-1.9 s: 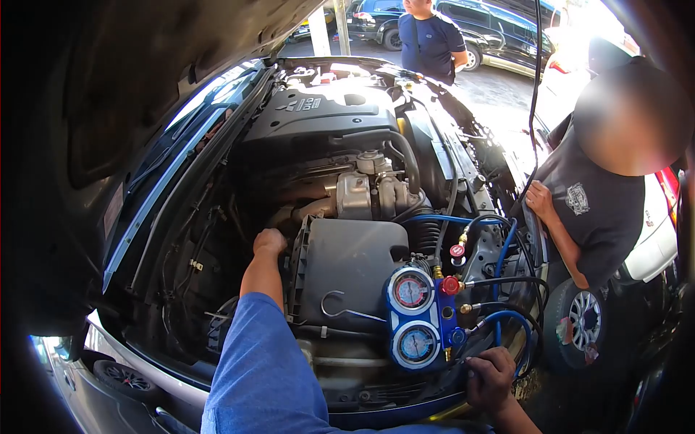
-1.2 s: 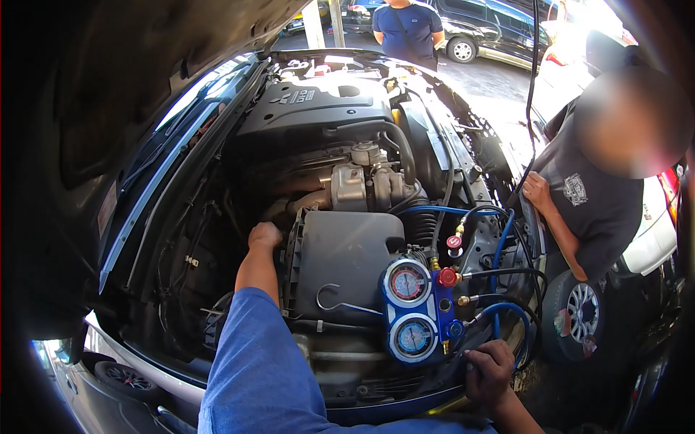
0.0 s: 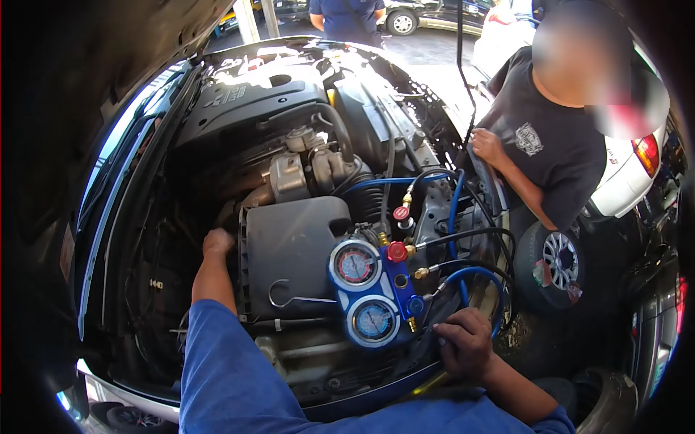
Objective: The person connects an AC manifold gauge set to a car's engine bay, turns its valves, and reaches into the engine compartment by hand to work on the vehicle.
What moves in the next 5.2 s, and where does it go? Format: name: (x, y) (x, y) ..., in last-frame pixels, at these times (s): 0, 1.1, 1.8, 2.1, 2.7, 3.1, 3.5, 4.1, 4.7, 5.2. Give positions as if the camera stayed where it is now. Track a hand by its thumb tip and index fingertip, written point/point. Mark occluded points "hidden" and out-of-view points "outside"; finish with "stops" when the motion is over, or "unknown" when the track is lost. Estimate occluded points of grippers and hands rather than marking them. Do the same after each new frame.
right hand: (444, 339)/(439, 328) (449, 316)/(451, 284) unknown

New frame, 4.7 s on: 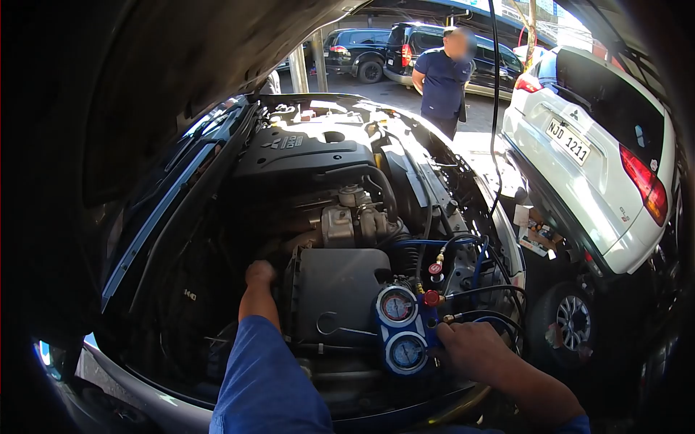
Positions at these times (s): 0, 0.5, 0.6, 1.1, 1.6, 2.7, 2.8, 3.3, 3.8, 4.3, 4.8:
left hand: (270, 271)/(267, 269) (269, 269)/(268, 268) (269, 270)/(267, 269) (271, 273)/(267, 271) (251, 243)/(239, 242) (240, 233)/(235, 232) (238, 238)/(233, 236) (234, 235)/(227, 235) (236, 237)/(225, 226) (236, 233)/(228, 231) (236, 236)/(225, 226)
right hand: (440, 354)/(446, 337) (449, 371)/(458, 340) (449, 375)/(455, 349) (450, 374)/(449, 356) (430, 380)/(436, 377) (434, 381)/(438, 377) stops

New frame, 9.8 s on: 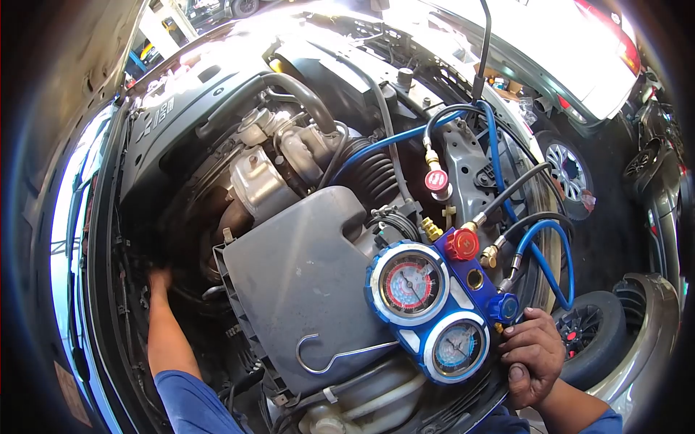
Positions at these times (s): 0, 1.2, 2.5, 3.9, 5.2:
left hand: (170, 261)/(157, 265) (171, 257)/(158, 256) (174, 257)/(165, 257) (172, 255)/(165, 257) (174, 255)/(172, 254)
right hand: (510, 366)/(509, 359) (511, 367)/(510, 360) outside/(264, 416) outside/(285, 424) (276, 404)/(269, 391)

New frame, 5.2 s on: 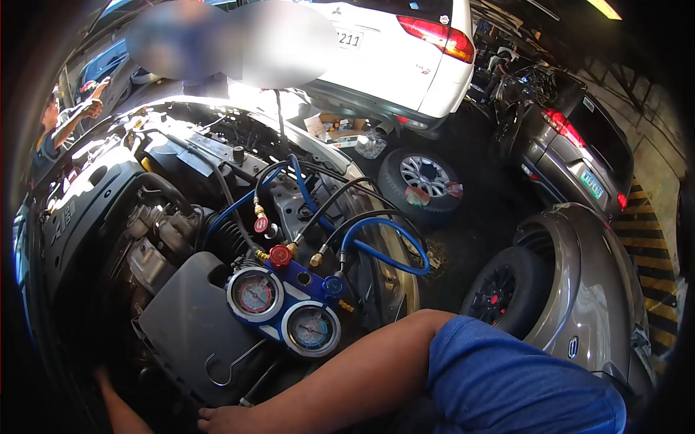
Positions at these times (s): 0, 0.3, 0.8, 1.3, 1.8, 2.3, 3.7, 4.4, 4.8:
left hand: (106, 358)/(103, 358) (106, 356)/(102, 356) (105, 361)/(97, 360) (102, 361)/(95, 362) (104, 363)/(103, 365) (100, 357)/(96, 359) (105, 359)/(94, 357) (106, 361)/(94, 358) (98, 353)/(89, 354)

